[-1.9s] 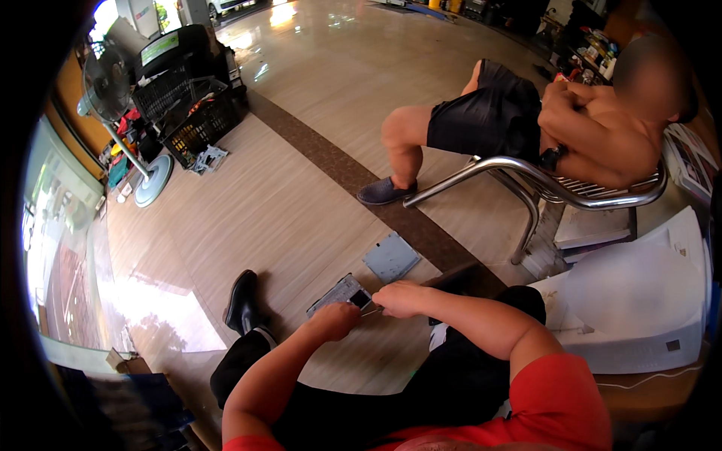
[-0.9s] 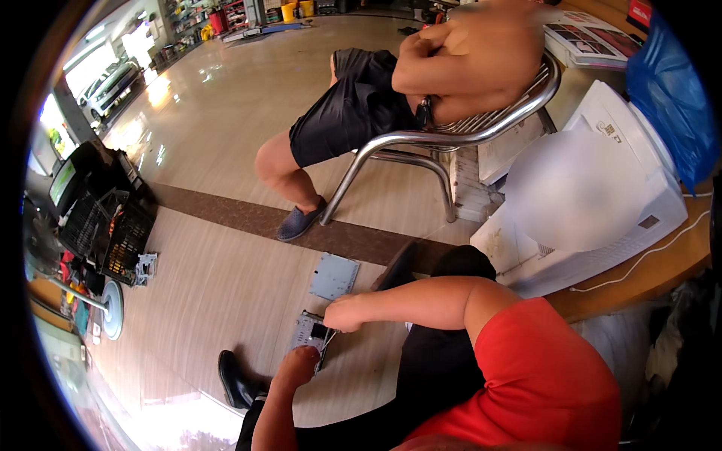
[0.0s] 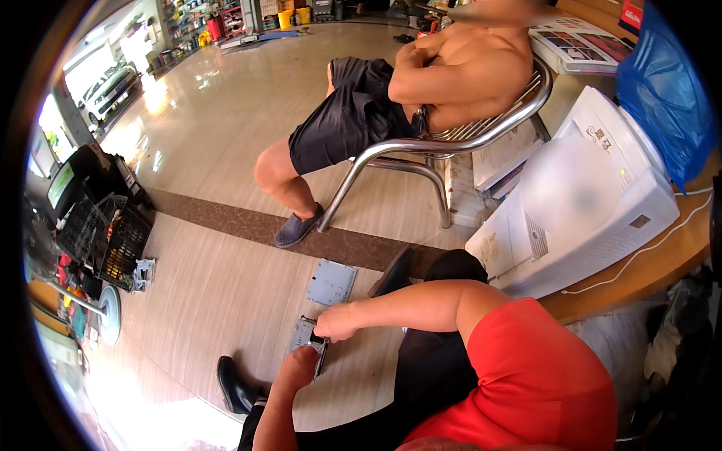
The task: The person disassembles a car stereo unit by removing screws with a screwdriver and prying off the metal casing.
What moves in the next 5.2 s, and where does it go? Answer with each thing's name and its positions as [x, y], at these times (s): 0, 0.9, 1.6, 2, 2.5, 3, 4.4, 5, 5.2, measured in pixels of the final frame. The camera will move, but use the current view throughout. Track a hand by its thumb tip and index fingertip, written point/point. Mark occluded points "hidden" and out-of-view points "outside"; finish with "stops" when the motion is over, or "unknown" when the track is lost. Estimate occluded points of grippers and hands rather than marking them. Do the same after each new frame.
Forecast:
small green-handled screwdriver: [325, 342] [326, 344] [344, 300] [353, 279] [355, 290] [346, 281] [353, 280] [354, 281] [338, 277]
left hand: [317, 355]/[315, 357] [318, 365]/[314, 367] [306, 352]/[298, 345] [281, 353]/[274, 343] [270, 349]/[263, 338] [269, 355]/[261, 344] [278, 357]/[272, 344] stops
right hand: [336, 343]/[332, 336] [344, 338]/[341, 332] [334, 312]/[331, 309] [359, 275]/[355, 272] [357, 292]/[358, 291] [348, 286]/[350, 284] [357, 286]/[358, 283] [350, 283]/[352, 283] [331, 282]/[333, 284]

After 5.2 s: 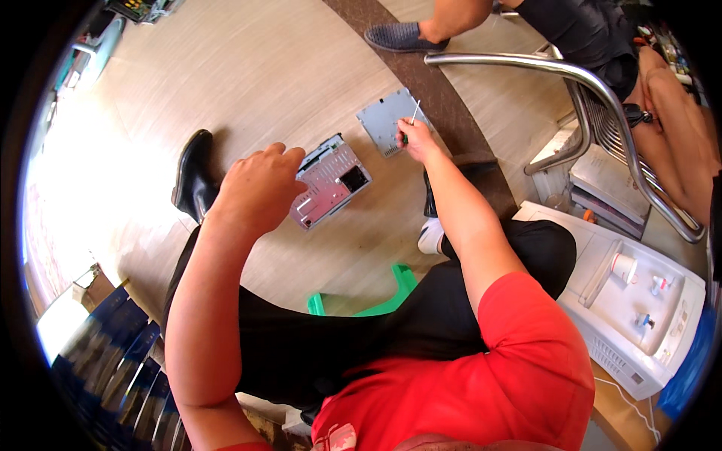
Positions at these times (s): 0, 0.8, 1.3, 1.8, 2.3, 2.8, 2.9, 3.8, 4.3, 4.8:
small green-handled screwdriver: [411, 122] [414, 119] [383, 108] [371, 102] [583, 10] outside outside outside outside outside
left hand: [296, 186]/[294, 160] [387, 139]/[382, 142] [359, 126]/[357, 144] [338, 120]/[346, 133] [336, 124]/[342, 132] [363, 127]/[364, 136] stops
right hand: [398, 120]/[398, 124] [392, 140]/[395, 136] [358, 128]/[360, 129] [352, 124]/[349, 124] [567, 10]/outside outside outside outside outside outside

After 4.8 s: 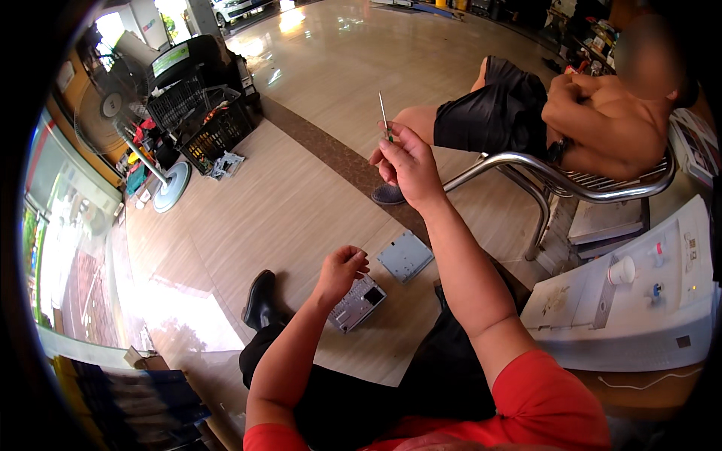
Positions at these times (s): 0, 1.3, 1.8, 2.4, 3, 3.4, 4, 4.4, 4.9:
small green-handled screwdriver: [387, 126] [434, 117] [320, 144] [333, 136] [331, 129] [306, 217] [343, 155] [347, 120] [321, 208]
right hand: [385, 140]/[379, 128] [425, 120]/[420, 108] [325, 156]/[312, 151] [337, 147]/[330, 135] [332, 151]/[322, 136] [311, 228]/[304, 214] [343, 168]/[342, 163] [345, 142]/[337, 134] [324, 212]/[321, 203]

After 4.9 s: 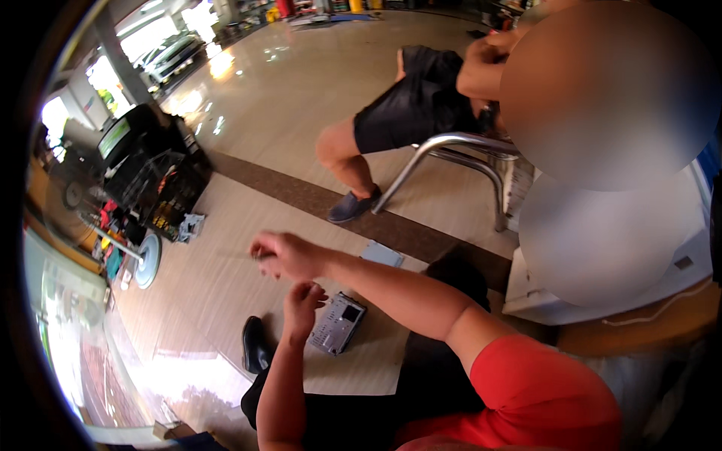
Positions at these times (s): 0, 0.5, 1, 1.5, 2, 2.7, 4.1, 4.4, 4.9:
small green-handled screwdriver: [259, 256] [384, 124] [305, 295] [309, 298] [310, 293] [321, 290] [342, 289] stops
left hand: [317, 287]/[321, 288] [316, 294]/[319, 298] [307, 282]/[313, 281] [296, 278]/[310, 282] [301, 275]/[316, 277] [304, 287]/[318, 292] [350, 368]/[348, 347] stops
right hand: [263, 259]/[259, 251] [376, 130]/[375, 123] [312, 302]/[307, 296] [310, 290]/[310, 284] [317, 285]/[316, 280] [314, 291]/[316, 287] [344, 291]/[346, 287] stops

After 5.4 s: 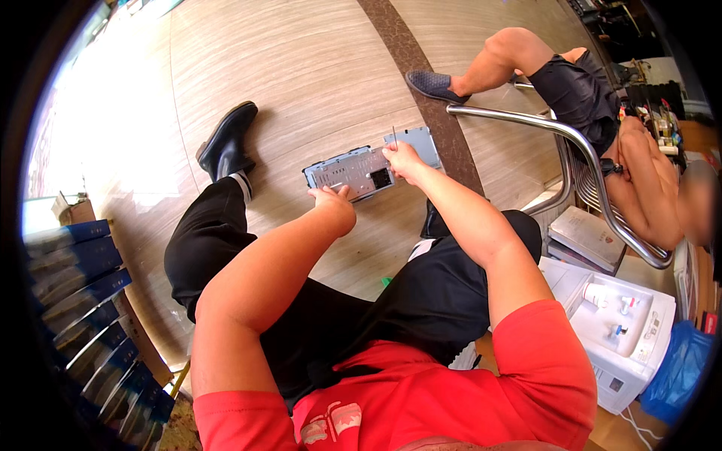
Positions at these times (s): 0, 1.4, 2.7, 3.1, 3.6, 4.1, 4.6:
small green-handled screwdriver: [396, 144] [384, 141] [384, 140] [381, 142] [385, 148] [379, 148] [374, 147]
right hand: [381, 150]/[382, 152] [378, 148]/[384, 149] [378, 150]/[383, 149] [375, 147]/[382, 151] [373, 150]/[381, 156] [370, 150]/[380, 157] [365, 147]/[375, 158]

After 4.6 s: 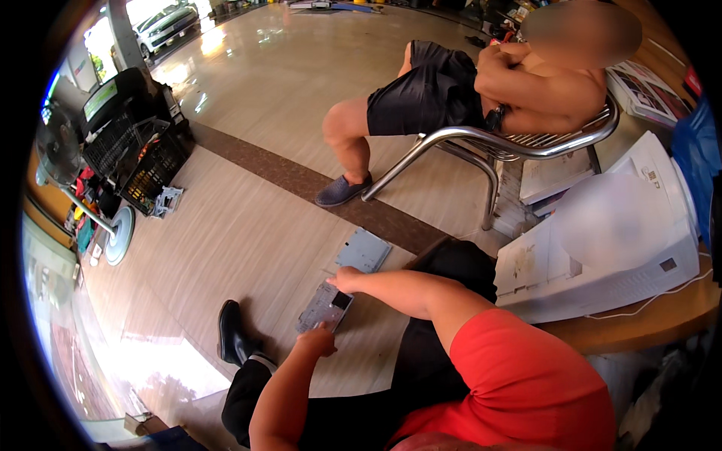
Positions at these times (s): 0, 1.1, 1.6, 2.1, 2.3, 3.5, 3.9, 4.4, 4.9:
small green-handled screwdriver: [333, 274] [337, 272] [341, 302] [343, 321] [353, 321] hidden hidden hidden hidden
metal car stereo unit: [325, 309] [330, 308] [325, 305] [322, 308] [328, 305] [314, 314] [324, 311] [318, 315] [315, 324]
left hand: [333, 353]/[330, 344] [332, 351]/[327, 341] [325, 358]/[324, 348] [324, 359]/[324, 347] [327, 358]/[329, 342] [314, 363]/[315, 353] [324, 357]/[324, 349] [324, 351]/[320, 344] [323, 357]/[323, 350]
right hand: [325, 280]/[341, 281] [331, 285]/[341, 282] [369, 314]/[360, 301] [362, 316]/[360, 309] [364, 318]/[364, 313] [359, 214]/[357, 196] [380, 206]/[378, 191] [362, 284]/[365, 280] [349, 307]/[346, 298]

